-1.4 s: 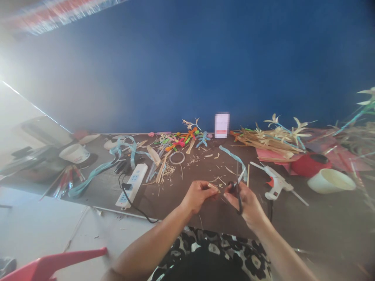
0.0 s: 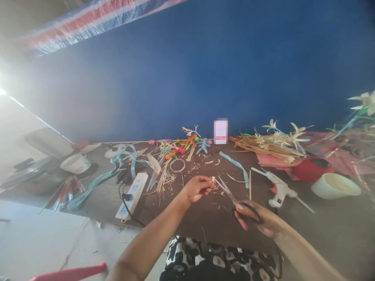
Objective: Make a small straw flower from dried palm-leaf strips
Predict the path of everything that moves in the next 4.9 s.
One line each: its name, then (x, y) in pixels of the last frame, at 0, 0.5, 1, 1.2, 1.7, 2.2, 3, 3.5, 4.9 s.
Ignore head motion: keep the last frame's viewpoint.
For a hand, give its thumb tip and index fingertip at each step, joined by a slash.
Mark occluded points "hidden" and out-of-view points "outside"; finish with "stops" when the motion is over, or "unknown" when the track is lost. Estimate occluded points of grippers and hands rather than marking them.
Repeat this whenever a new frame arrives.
black-handled scissors: (235, 201) (234, 202) (236, 190) (236, 185) (235, 185) (229, 203) (231, 208) (232, 210) (232, 200)
small palm-leaf piece: (213, 180) (217, 187) (217, 189) (223, 190) (222, 190) (217, 187) (217, 188) (215, 190) (214, 188)
left hand: (213, 182)/(214, 184) (217, 190)/(217, 190) (218, 193)/(218, 194) (223, 193)/(222, 195) (224, 195)/(224, 198) (217, 187)/(218, 189) (218, 189)/(218, 192) stops
right hand: (237, 206)/(237, 216) (237, 202)/(238, 214) (235, 196)/(236, 204) (227, 190)/(229, 188) (225, 193)/(228, 190) (224, 206)/(228, 207) (225, 210)/(232, 214) (225, 210)/(234, 217) (225, 205)/(228, 206)

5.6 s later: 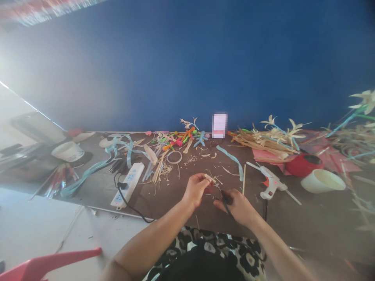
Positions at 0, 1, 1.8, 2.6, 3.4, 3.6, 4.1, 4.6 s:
black-handled scissors: (223, 195) (223, 198) (229, 185) (224, 188) (225, 207) stops
small palm-leaf piece: (210, 179) (210, 178) (216, 186) (216, 188) (206, 177) stops
left hand: (211, 181)/(211, 182) (211, 181)/(213, 182) (216, 187)/(215, 189) (215, 188)/(216, 188) (206, 177)/(206, 179) stops
right hand: (218, 202)/(223, 203) (217, 201)/(225, 211) (220, 190)/(220, 190) (221, 192)/(219, 194) (225, 215)/(227, 227) stops

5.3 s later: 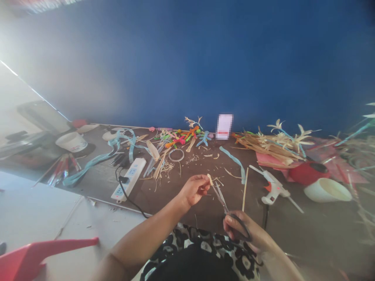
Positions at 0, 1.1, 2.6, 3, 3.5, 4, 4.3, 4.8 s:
black-handled scissors: (226, 210) (224, 208) (223, 209) (223, 208) (222, 206) (223, 205) (227, 195) (223, 182)
left hand: (208, 179)/(208, 181) (210, 180)/(209, 183) (211, 181)/(210, 184) (212, 182)/(210, 184) (212, 182)/(210, 183) (212, 182)/(211, 184) (211, 182)/(210, 185) (214, 184)/(214, 185)
right hand: (225, 218)/(228, 230) (221, 213)/(221, 228) (220, 213)/(221, 229) (221, 213)/(222, 229) (221, 210)/(221, 226) (221, 209)/(224, 224) (220, 200)/(221, 207) (215, 188)/(216, 189)

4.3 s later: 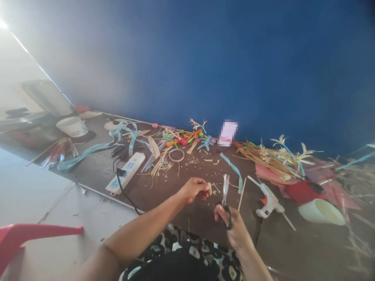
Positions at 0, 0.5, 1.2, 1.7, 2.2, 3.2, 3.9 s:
black-handled scissors: (224, 202) (221, 189) (223, 188) (221, 187) (223, 187) (222, 187) (226, 187)
left hand: (210, 187)/(208, 189) (211, 190)/(211, 190) (215, 187)/(213, 190) (211, 186)/(210, 188) (214, 189)/(218, 189) (214, 187)/(215, 189) (211, 186)/(212, 187)
right hand: (217, 206)/(217, 214) (213, 193)/(213, 194) (214, 190)/(214, 191) (212, 190)/(213, 192) (217, 191)/(215, 193) (213, 190)/(211, 188) (216, 189)/(217, 190)

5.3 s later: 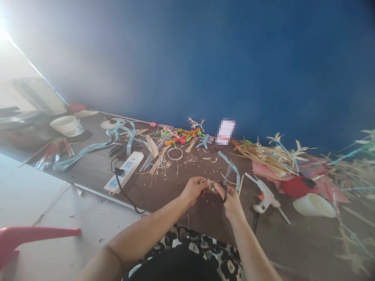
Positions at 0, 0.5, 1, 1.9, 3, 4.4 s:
black-handled scissors: (226, 186) (219, 201) (220, 202) (220, 203) (222, 207) (222, 204)
small palm-leaf piece: (210, 184) (207, 176) (207, 176) (209, 178) (210, 184) (207, 183)
left hand: (211, 183)/(209, 187) (208, 176)/(207, 178) (208, 176)/(207, 178) (210, 178)/(208, 180) (210, 185)/(209, 186) (207, 184)/(207, 185)
right hand: (217, 186)/(216, 192) (214, 207)/(219, 210) (215, 209)/(220, 213) (216, 207)/(223, 216) (215, 209)/(222, 220) (216, 205)/(219, 218)

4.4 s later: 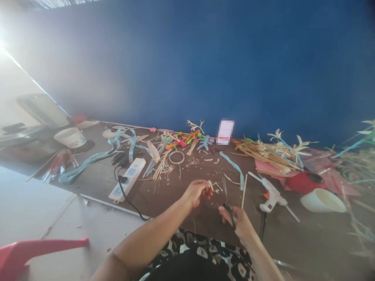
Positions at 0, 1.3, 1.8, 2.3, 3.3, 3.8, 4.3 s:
black-handled scissors: (227, 205) (222, 208) (215, 200) (209, 195) (208, 194) hidden hidden
small palm-leaf piece: (210, 185) (200, 169) (198, 163) (203, 165) (213, 169) hidden hidden
long palm-leaf strip: (244, 194) (244, 194) (244, 194) (244, 194) (246, 193) (212, 175) (213, 175)
left hand: (210, 186)/(211, 187) (202, 172)/(204, 165) (203, 168)/(205, 163) (205, 159)/(205, 162) (214, 171)/(211, 174) (220, 184)/(217, 185) (220, 183)/(219, 187)
right hand: (221, 207)/(225, 220) (216, 217)/(221, 216) (224, 212)/(221, 201) (222, 205)/(217, 197) (244, 195)/(246, 188) (222, 181)/(221, 190) (222, 179)/(221, 189)

